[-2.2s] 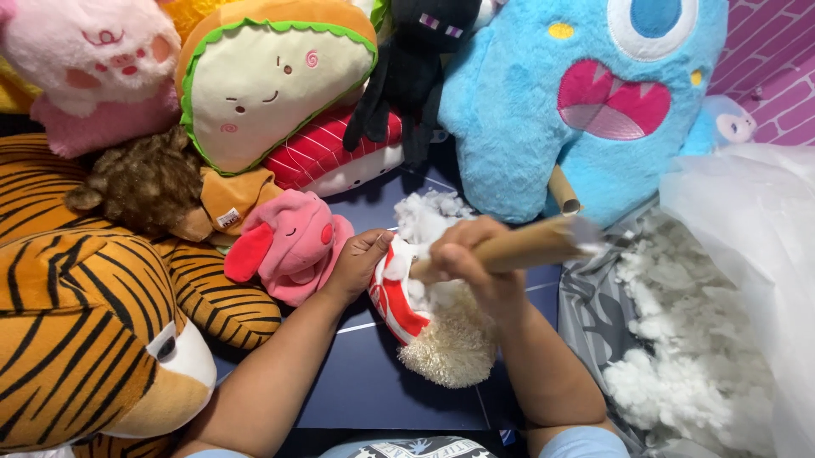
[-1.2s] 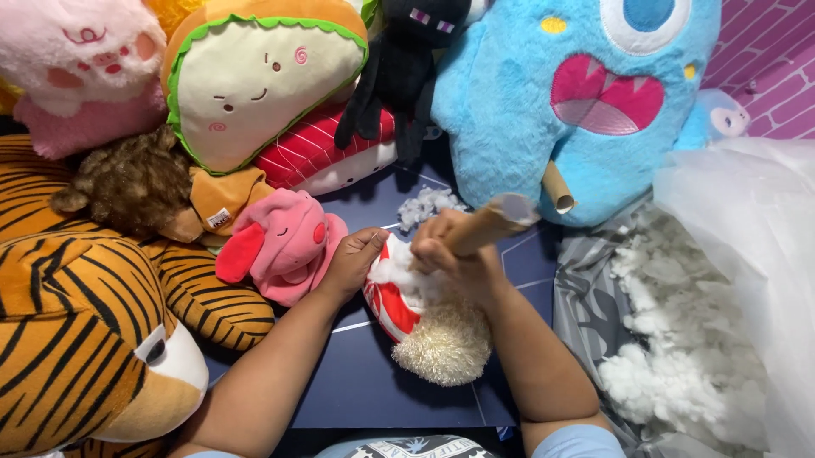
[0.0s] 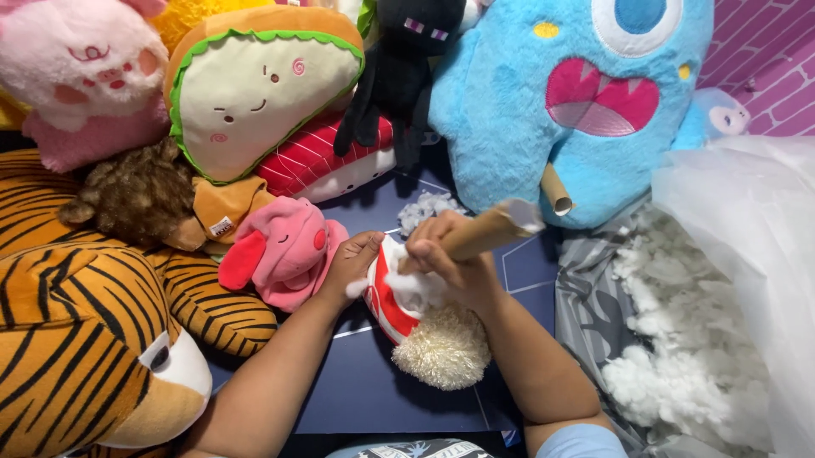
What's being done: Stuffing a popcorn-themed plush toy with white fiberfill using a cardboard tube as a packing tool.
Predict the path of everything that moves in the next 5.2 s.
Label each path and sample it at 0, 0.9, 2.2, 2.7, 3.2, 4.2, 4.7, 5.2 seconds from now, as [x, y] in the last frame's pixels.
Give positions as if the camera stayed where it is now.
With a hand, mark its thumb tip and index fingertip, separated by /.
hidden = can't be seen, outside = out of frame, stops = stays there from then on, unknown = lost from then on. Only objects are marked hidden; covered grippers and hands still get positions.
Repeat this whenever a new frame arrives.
red and white popcorn plush toy: [424, 316] [424, 317] [430, 311] [431, 304] [434, 305] [427, 318] [424, 309] [428, 246]
long cardboard tube: [471, 237] [461, 245] [534, 268] [473, 432] outside [494, 270] [501, 260] [404, 375]
small tuft of white fiberfill: [357, 288] [357, 288] [357, 288] [357, 288] [357, 288] [357, 288] [357, 288] [342, 329]
left hand: [377, 234]/[388, 243] [380, 236]/[389, 246] [378, 234]/[390, 240] [380, 231]/[391, 235] [381, 233]/[392, 237] [388, 244]/[402, 248] [378, 237]/[391, 241] [360, 227]/[370, 230]
right hand: [421, 241]/[439, 255] [424, 251]/[447, 264] [499, 263]/[504, 276] outside outside [454, 284]/[461, 289] [468, 252]/[475, 257] [392, 392]/[352, 370]

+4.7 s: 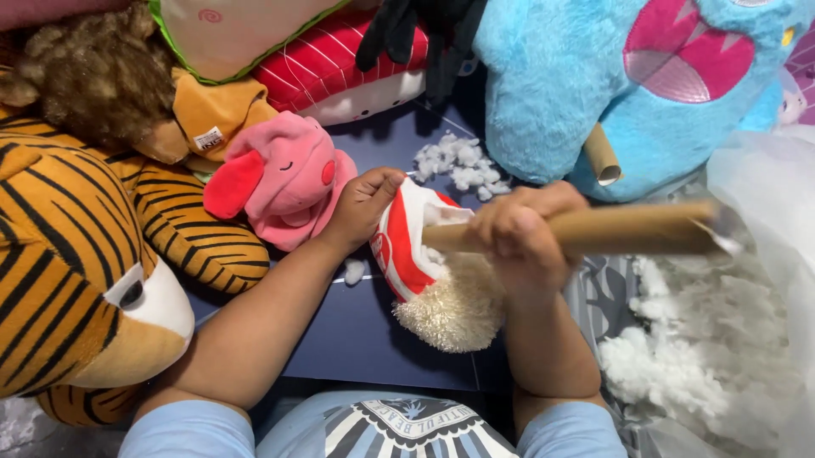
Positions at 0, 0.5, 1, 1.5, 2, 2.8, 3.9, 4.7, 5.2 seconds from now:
red and white popcorn plush toy: [433, 265] [450, 198] [448, 229] [395, 316] [301, 337] [416, 266] [452, 252] [442, 247] [445, 241]
long cardboard tube: [567, 233] [411, 333] [445, 362] [423, 192] [457, 187] [517, 178] [702, 223] [560, 212] [559, 227]
left hand: [395, 178]/[408, 185] [378, 164]/[386, 169] [388, 173]/[399, 180] [376, 205]/[387, 216] [233, 199]/[271, 221] [381, 172]/[388, 175] [421, 225]/[414, 194] [433, 217]/[419, 184] [435, 215]/[421, 185]
right hand: [527, 217]/[535, 225] [395, 349]/[355, 321] [435, 358]/[416, 340] [409, 230]/[407, 202] [357, 253]/[346, 223] [479, 193]/[481, 182] [642, 222]/[670, 203] [548, 200]/[598, 208] [524, 202]/[526, 226]

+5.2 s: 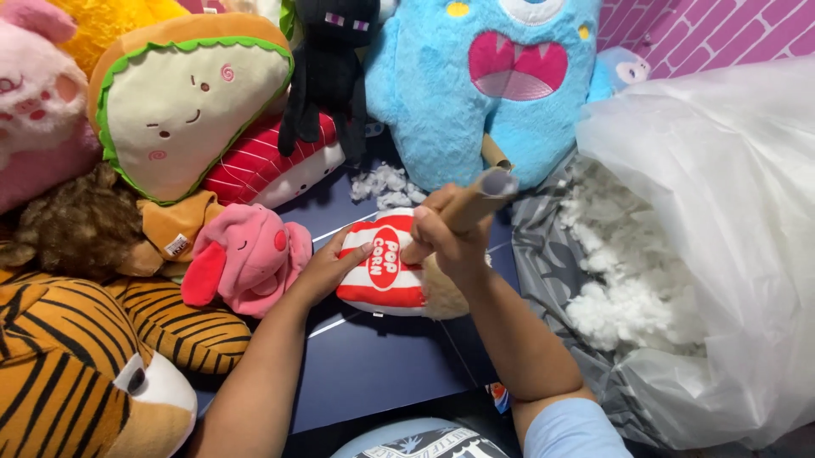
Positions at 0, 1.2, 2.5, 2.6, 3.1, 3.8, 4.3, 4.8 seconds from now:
red and white popcorn plush toy: [401, 265] [414, 257] [414, 266] [410, 274] [413, 270] [421, 277] [400, 304] [400, 305]
long cardboard tube: [458, 216] [564, 261] [543, 309] [450, 258] [451, 229] [660, 330] [485, 268] [480, 249]
left hand: [381, 246]/[366, 225] [378, 247]/[369, 225] [379, 252]/[370, 226] [381, 256]/[372, 227] [378, 252]/[367, 226] [376, 286]/[375, 234] [371, 273]/[359, 266] [375, 273]/[359, 265]
right hand: [424, 207]/[433, 225] [523, 246]/[535, 264] [494, 269]/[500, 302] [435, 250]/[444, 272] [422, 213]/[429, 229] [755, 343]/[731, 349] [476, 263]/[488, 283] [457, 234]/[461, 254]

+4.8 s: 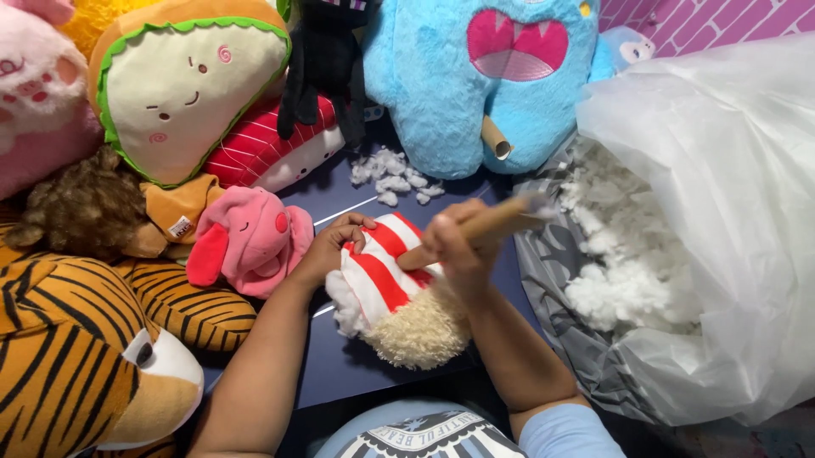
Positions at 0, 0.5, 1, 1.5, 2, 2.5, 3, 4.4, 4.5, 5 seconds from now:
red and white popcorn plush toy: [397, 293] [390, 266] [410, 234] [402, 242] [406, 239] [411, 238] [412, 242] [413, 246] [409, 247] [423, 241]
long cardboard tube: [471, 230] [446, 272] [540, 229] [443, 192] [430, 177] [412, 181] [424, 183] [445, 208] [500, 227] [623, 288]
left hand: [373, 262]/[358, 254] [341, 225]/[344, 229] [388, 264]/[365, 218] [390, 277]/[370, 205] [388, 274]/[371, 207] [387, 276]/[373, 214] [388, 278]/[375, 212] [387, 277]/[378, 218] [389, 279]/[378, 219] [390, 269]/[381, 244]
right hand: [449, 216]/[453, 235] [432, 304]/[443, 268] [522, 216]/[531, 212] [431, 184]/[437, 201] [415, 161]/[423, 182] [388, 172]/[394, 203] [394, 176]/[405, 195] [416, 193]/[431, 205] [472, 201]/[489, 213] [671, 282]/[670, 287]

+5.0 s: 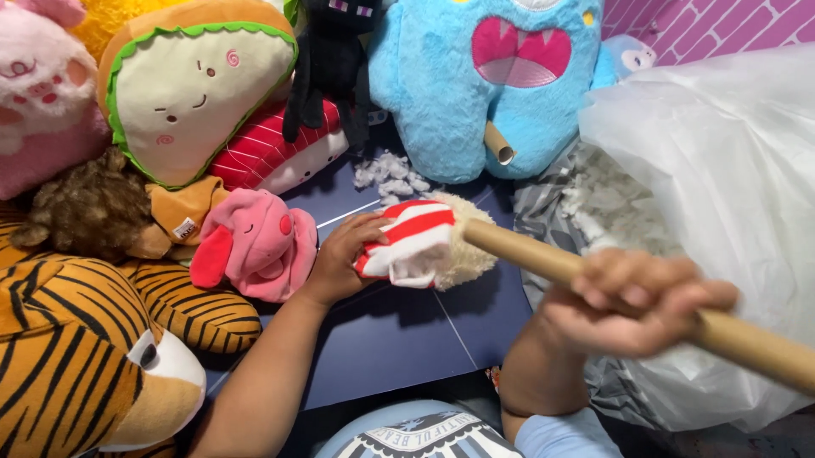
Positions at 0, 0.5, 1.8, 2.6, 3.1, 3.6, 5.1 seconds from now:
red and white popcorn plush toy: [427, 242] [412, 268] [417, 265] stops
long cardboard tube: [630, 295] [481, 224] [440, 225] [505, 216] [523, 203] [552, 234] [436, 173]
left hand: [393, 268]/[385, 244] [367, 252]/[372, 237] [387, 253]/[379, 211] [385, 251]/[380, 211] [380, 250]/[375, 210] [381, 251]/[376, 211] [375, 235]/[376, 208]
right hand: [680, 291]/[679, 296] [470, 213]/[482, 221] [411, 213]/[426, 234] [491, 199]/[503, 211] [498, 180]/[513, 197] [518, 198]/[533, 218] [411, 172]/[430, 205]

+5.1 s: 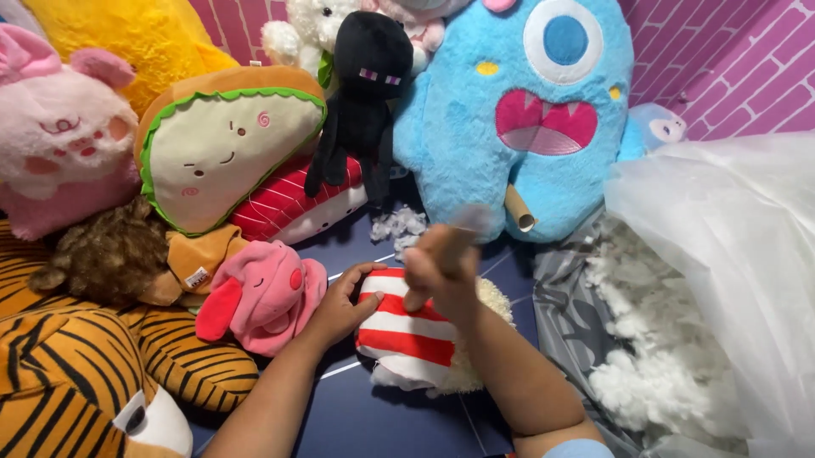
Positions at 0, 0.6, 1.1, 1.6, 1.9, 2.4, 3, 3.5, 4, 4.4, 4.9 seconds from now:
long cardboard tube: [446, 254] [434, 240] [430, 242] [428, 245] [425, 246] [530, 256] [454, 252] [432, 253] [493, 275] [481, 278] [529, 285]
right hand: [421, 253]/[438, 286] [404, 245]/[420, 257] [402, 248]/[418, 259] [399, 250]/[416, 268] [395, 253]/[407, 268] [520, 246]/[527, 254] [427, 265]/[441, 275] [407, 264]/[422, 275] [461, 280]/[477, 296] [444, 285]/[458, 290] [505, 292]/[518, 308]

